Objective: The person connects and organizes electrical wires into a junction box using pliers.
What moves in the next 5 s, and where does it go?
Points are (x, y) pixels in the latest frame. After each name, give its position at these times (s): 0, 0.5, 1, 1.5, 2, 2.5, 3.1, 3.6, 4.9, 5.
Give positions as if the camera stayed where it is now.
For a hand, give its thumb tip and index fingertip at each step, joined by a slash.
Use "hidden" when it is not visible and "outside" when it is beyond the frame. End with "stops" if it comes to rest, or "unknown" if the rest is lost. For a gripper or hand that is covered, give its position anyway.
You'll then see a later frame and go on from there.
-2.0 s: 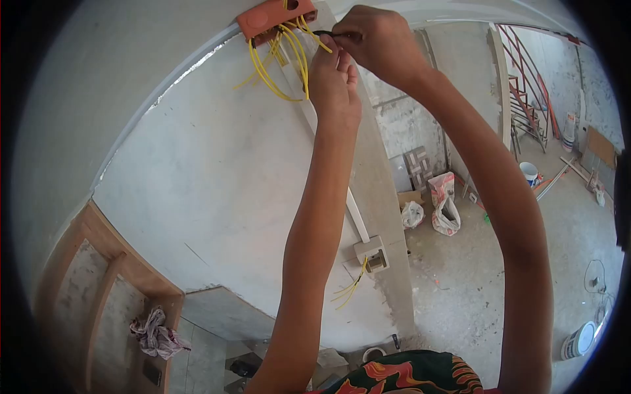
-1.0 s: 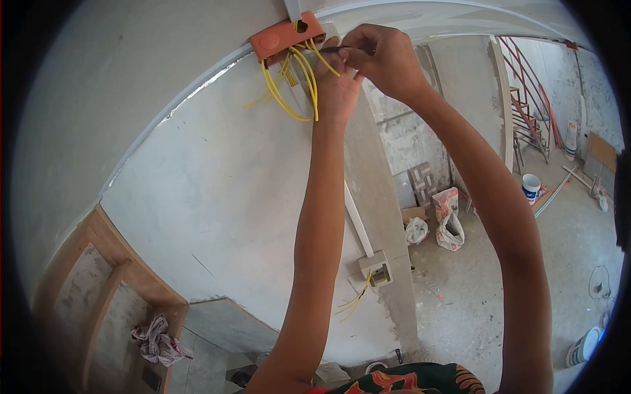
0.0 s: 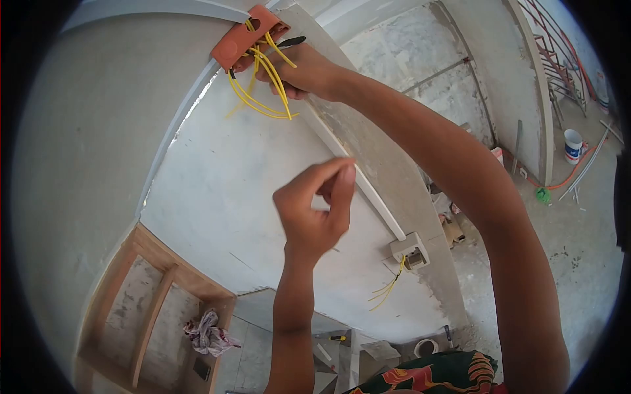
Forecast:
yellow wire with black taped end: (291, 42) (291, 42) (291, 42) (291, 42) (292, 45) (304, 50) (289, 58) (279, 62) (286, 62) (285, 58)
bundle of long yellow wires: (264, 79) (265, 79) (272, 58) (290, 51) (272, 57) (269, 48) (267, 56) stops
left hand: (349, 169)/(348, 161) (289, 124)/(284, 113) (288, 81)/(282, 65) (277, 46)/(282, 48) (264, 52)/(274, 40) (285, 50)/(267, 47) (287, 64)/(271, 49) (289, 60)/(273, 44) (272, 73)/(262, 48) (272, 68)/(262, 44)
right hand: (261, 75)/(263, 83) (282, 65)/(279, 76) (318, 46)/(307, 46) (317, 48)/(305, 54) (323, 53)/(309, 53) (326, 51)/(314, 53) (342, 58)/(320, 62) (309, 51)/(297, 44) (315, 61)/(306, 56) (312, 58)/(303, 53)

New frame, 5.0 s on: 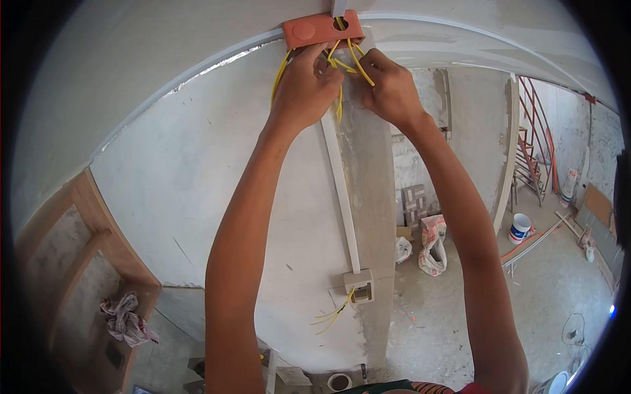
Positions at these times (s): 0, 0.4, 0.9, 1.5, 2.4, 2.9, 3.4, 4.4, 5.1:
yellow wire with black taped end: (349, 71) (347, 71) (356, 63) (346, 65) (343, 65) (346, 69) (348, 67) (344, 67) (362, 74)
left hand: (335, 72)/(333, 46) (346, 74)/(337, 49) (345, 70)/(338, 49) (347, 76)/(332, 48) (347, 79)/(330, 49) (349, 74)/(327, 48) (357, 71)/(331, 47) (340, 62)/(333, 57) (337, 60)/(332, 56)
right hand: (364, 83)/(360, 74) (354, 75)/(345, 71) (366, 69)/(362, 64) (346, 75)/(344, 67) (342, 68)/(344, 58) (344, 69)/(345, 55) (341, 73)/(340, 57) (344, 72)/(344, 61) (360, 71)/(358, 71)

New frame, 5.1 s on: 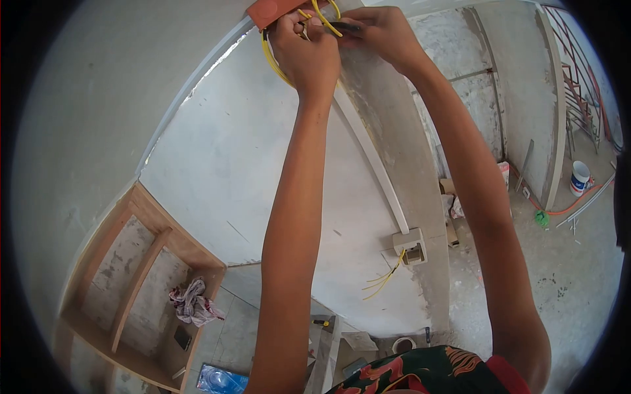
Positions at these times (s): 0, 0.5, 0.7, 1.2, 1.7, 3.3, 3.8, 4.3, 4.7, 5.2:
bundle of long yellow wires: (311, 20) (317, 16) (316, 18) (313, 19) (311, 24) (297, 50) stops
left hand: (314, 22)/(309, 20) (318, 24)/(312, 20) (318, 25)/(312, 24) (304, 18)/(298, 20) (319, 48)/(308, 41) (345, 328)/(345, 327) unknown
right hand: (344, 24)/(344, 24) (338, 18)/(337, 22) (334, 16)/(333, 22) (334, 33)/(338, 32) (346, 29)/(341, 6) (476, 345)/(475, 348) unknown

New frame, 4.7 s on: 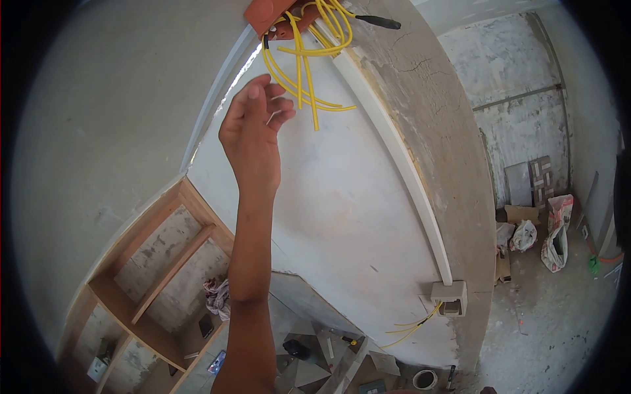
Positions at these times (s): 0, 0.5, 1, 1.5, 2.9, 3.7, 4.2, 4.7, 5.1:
bundle of long yellow wires: (304, 61) (306, 61) (306, 64) (310, 60) hidden hidden hidden (327, 55) (324, 52)
left hand: (251, 87)/(269, 79) (257, 64)/(271, 58) (256, 56)/(266, 52) (252, 60)/(270, 55) (277, 90)/(281, 85) (285, 99)/(286, 87) (277, 88)/(276, 73) (261, 57)/(259, 43) (267, 44)/(267, 34)
right hand: (486, 388)/(486, 387) (484, 390)/(483, 389) (497, 352)/(498, 349) (484, 355)/(484, 353) (437, 316)/(438, 311) (436, 315)/(435, 312) (449, 316)/(453, 305) (449, 314)/(449, 315) (450, 313)/(450, 310)

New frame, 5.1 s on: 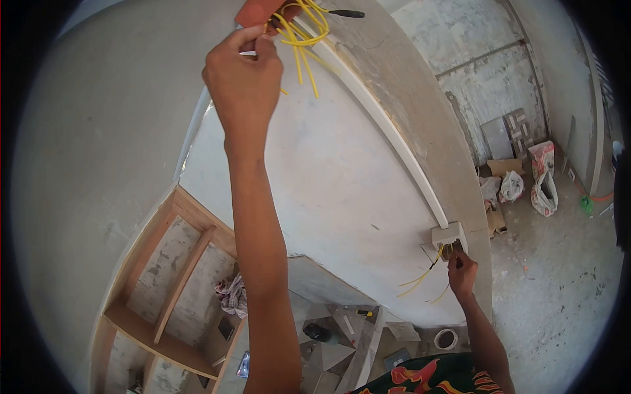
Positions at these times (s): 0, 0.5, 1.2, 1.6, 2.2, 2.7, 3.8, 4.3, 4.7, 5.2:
left hand: (266, 40)/(261, 33) (278, 47)/(269, 36) (292, 66)/(288, 49) (269, 57)/(268, 40) (272, 42)/(265, 33) (275, 67)/(288, 55) unknown
right hand: (453, 256)/(453, 253) (453, 260)/(455, 258) (441, 259)/(444, 258) (434, 265)/(431, 264) (450, 260)/(447, 267) (465, 276)/(464, 279) unknown

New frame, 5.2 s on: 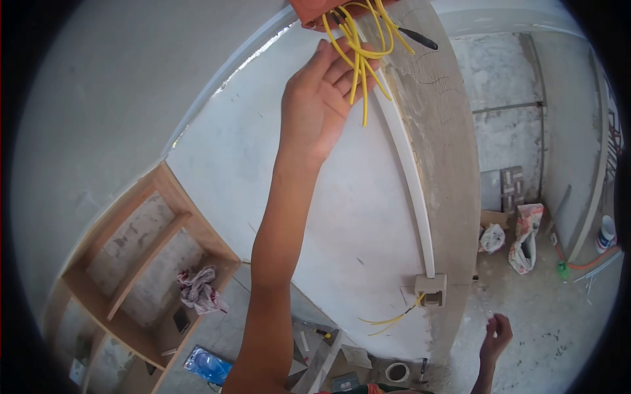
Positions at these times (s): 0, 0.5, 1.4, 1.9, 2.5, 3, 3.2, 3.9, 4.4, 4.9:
bundle of long yellow wires: (358, 54) (365, 54) (345, 45) (361, 38) (366, 50) (337, 55) (347, 51) (358, 54) (366, 55) (348, 45)
left hand: (321, 41)/(352, 38) (334, 26)/(357, 23) (338, 36)/(347, 40) (344, 32)/(354, 33) (349, 37)/(351, 38) (320, 47)/(335, 40) (313, 51)/(333, 40) (318, 59)/(323, 54) (310, 65)/(321, 50) (317, 77)/(321, 58)
right hand: (494, 320)/(494, 317) (463, 291)/(463, 286) (368, 55)/(380, 41) (368, 78)/(367, 43) (367, 90)/(370, 60) (376, 75)/(386, 69) (359, 101)/(373, 83) (363, 112)/(375, 107) (385, 114)/(395, 102) (376, 106)/(372, 76)

